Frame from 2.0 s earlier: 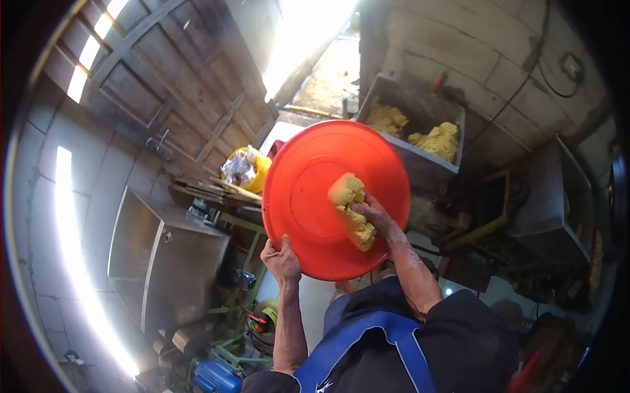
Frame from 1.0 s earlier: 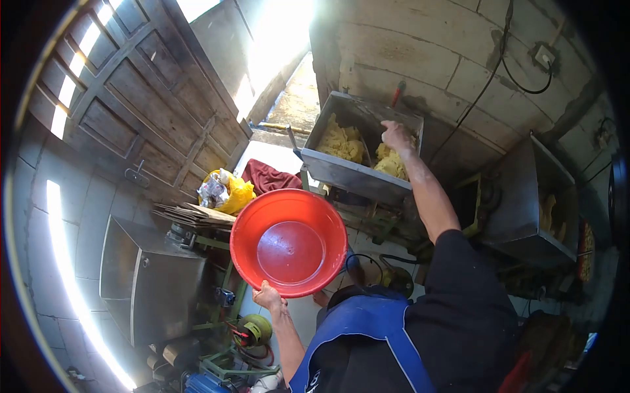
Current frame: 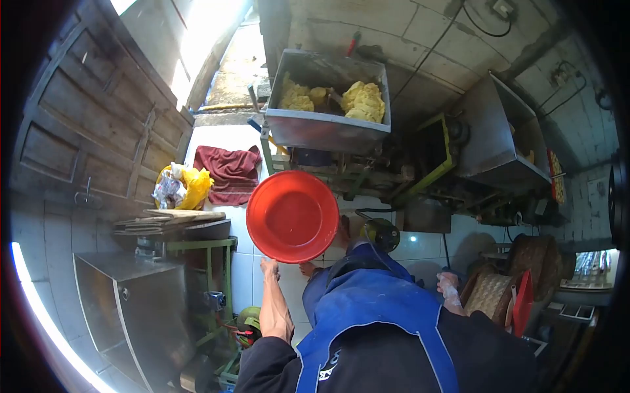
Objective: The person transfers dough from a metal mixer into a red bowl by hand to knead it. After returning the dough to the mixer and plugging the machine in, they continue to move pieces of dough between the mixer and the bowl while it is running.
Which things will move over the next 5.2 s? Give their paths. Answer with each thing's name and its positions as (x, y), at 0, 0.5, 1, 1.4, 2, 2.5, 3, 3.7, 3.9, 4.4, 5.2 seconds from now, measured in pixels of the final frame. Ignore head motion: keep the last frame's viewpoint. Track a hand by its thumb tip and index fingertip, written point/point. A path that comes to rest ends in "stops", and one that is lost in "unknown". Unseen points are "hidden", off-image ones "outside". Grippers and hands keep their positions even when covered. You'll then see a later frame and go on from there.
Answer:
white plug with black cord: (503, 9) (503, 9) (503, 9) (503, 9) (508, 15) (512, 19) (499, 73) (401, 61) stops
large smooth yellow dough lump: (363, 102) (363, 102) (363, 102) (363, 102) (363, 102) (363, 102) (363, 102) (353, 122) (355, 120) (354, 131) (351, 89)
left hand: (276, 257)/(266, 258) (214, 123)/(212, 129) (262, 72)/(245, 81) (258, 86)/(241, 89) (258, 86)/(245, 92) (261, 78)/(248, 86) (264, 76)/(253, 83) (258, 76)/(249, 81) (258, 74)/(249, 78) (257, 78)/(247, 80) (258, 79)/(247, 81)
right hand: (439, 273)/(440, 276) (468, 109)/(472, 108) (471, 72)/(474, 69) (506, 32)/(512, 32) (506, 13)/(511, 17) (510, 15)/(513, 16) (495, 66)/(496, 63) (338, 109)/(343, 110) (333, 109)/(338, 121) (329, 126)/(336, 136) (338, 76)/(334, 88)

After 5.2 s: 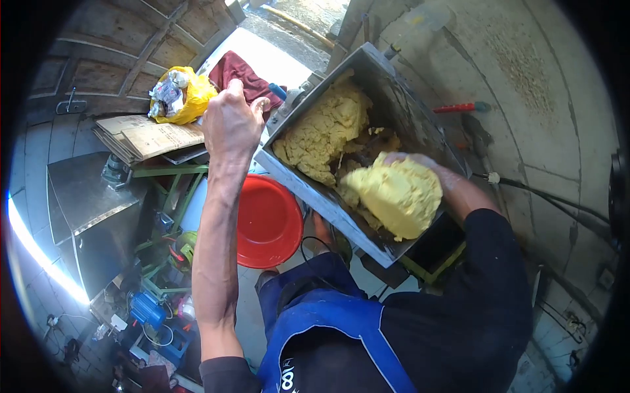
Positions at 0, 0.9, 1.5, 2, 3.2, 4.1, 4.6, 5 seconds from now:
large smooth yellow dough lump: (397, 196) (263, 234) (264, 218) (258, 223) (264, 219) stops
large rough yellow dough lump: (323, 133) (323, 133) (323, 133) (323, 133) (319, 151) (318, 154) (330, 171) (372, 189)
left hand: (265, 100)/(244, 97) (259, 130)/(257, 114) (266, 124)/(266, 111) (261, 122)/(257, 110) (273, 108)/(257, 92) (279, 119)/(258, 98) (274, 127)/(253, 109) (272, 124)/(254, 107)
right hand: (400, 162)/(381, 167) (259, 219)/(256, 220) (257, 235)/(254, 215) (248, 237)/(252, 225) (290, 128)/(297, 121) (278, 131)/(278, 132) (294, 161)/(299, 159) (382, 145)/(367, 156)

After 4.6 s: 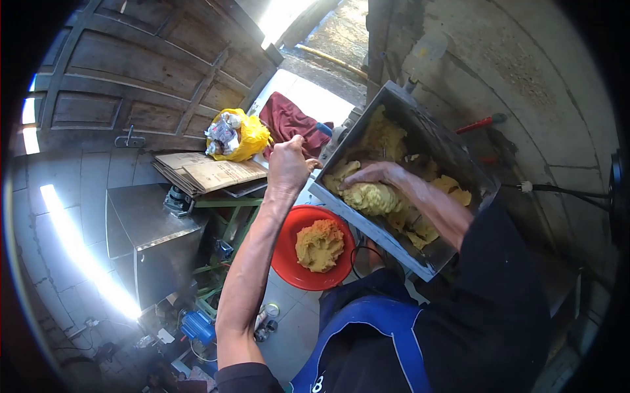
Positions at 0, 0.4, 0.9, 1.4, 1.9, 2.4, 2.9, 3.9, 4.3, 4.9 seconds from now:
large rough yellow dough lump: (372, 197) (413, 211) (405, 220) (408, 220) (406, 221) (410, 218) (437, 210) (308, 254) (313, 245) (314, 244)
right hand: (340, 190)/(345, 189) (415, 170)/(404, 182) (387, 194)/(391, 184) (387, 204)/(387, 206) (385, 208)/(388, 200) (389, 201)/(390, 208) (435, 188)/(428, 190) (296, 252)/(308, 232) (293, 250)/(297, 230) (317, 246)/(320, 231)

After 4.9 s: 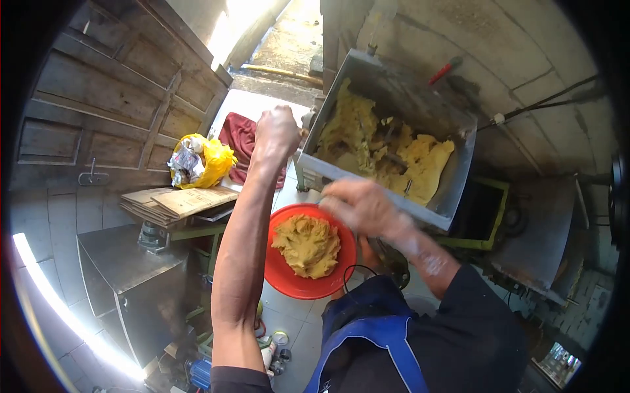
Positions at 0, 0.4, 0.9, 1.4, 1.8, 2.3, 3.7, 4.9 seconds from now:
ragged yellow dough chunk: hidden hidden hidden hidden hidden hidden (345, 166) (401, 191)
left hand: (294, 128)/(287, 124) (309, 122)/(293, 107) (305, 124)/(289, 117) (300, 123)/(284, 115) (306, 123)/(289, 119) (306, 120)/(286, 117) (300, 119)/(286, 120) (304, 119)/(283, 115)
right hand: (328, 208)/(327, 193) (338, 117)/(349, 97) (354, 157)/(349, 151) (355, 112)/(357, 110) (335, 140)/(333, 134) (319, 153)/(313, 134) (315, 155)/(310, 142) (374, 181)/(378, 161)

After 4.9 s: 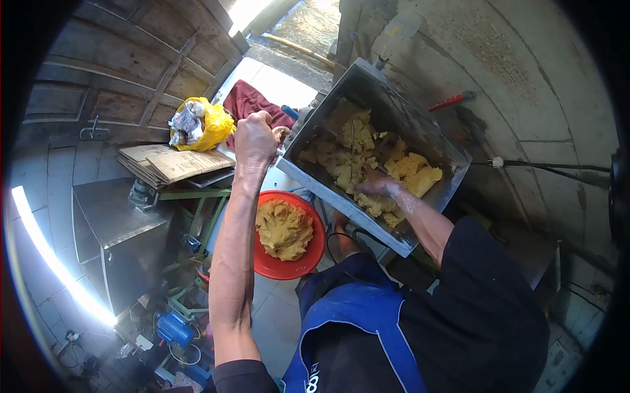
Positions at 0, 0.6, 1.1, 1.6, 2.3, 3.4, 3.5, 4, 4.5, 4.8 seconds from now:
ragged yellow dough chunk: (378, 204) (381, 204) (380, 204) (372, 199) (392, 207) (341, 252) (304, 257) (279, 236) (281, 228) (278, 230)
left hand: (288, 129)/(270, 121) (285, 124)/(268, 120) (285, 126)/(267, 123) (286, 126)/(268, 123) (284, 128)/(269, 124) (296, 132)/(274, 129) (287, 135)/(275, 126) (289, 136)/(283, 122) (290, 130)/(284, 113) (277, 135)/(271, 129)
right hand: (354, 188)/(364, 168) (356, 190)/(360, 181) (362, 198)/(371, 182) (354, 191)/(356, 186) (371, 209)/(380, 199) (316, 297)/(316, 259) (280, 285)/(284, 257) (258, 256)/(254, 238) (258, 252)/(251, 239) (285, 255)/(284, 242)

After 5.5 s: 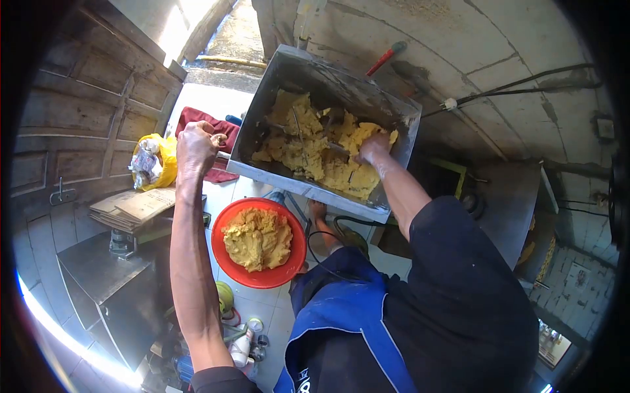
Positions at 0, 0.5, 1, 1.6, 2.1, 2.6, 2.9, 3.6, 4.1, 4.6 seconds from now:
small yellow dough lump: (354, 177) (357, 178) (357, 185) (325, 177) (346, 184) (337, 184) (330, 179) (345, 184) (343, 185) (357, 188)
right hand: (353, 161)/(368, 147) (355, 175)/(361, 151) (340, 191)/(357, 178) (295, 164)/(310, 151) (317, 179)/(324, 160) (312, 180)/(328, 172) (308, 173)/(321, 162) (317, 170)/(326, 161) (317, 171)/(322, 165) (329, 183)/(337, 162)

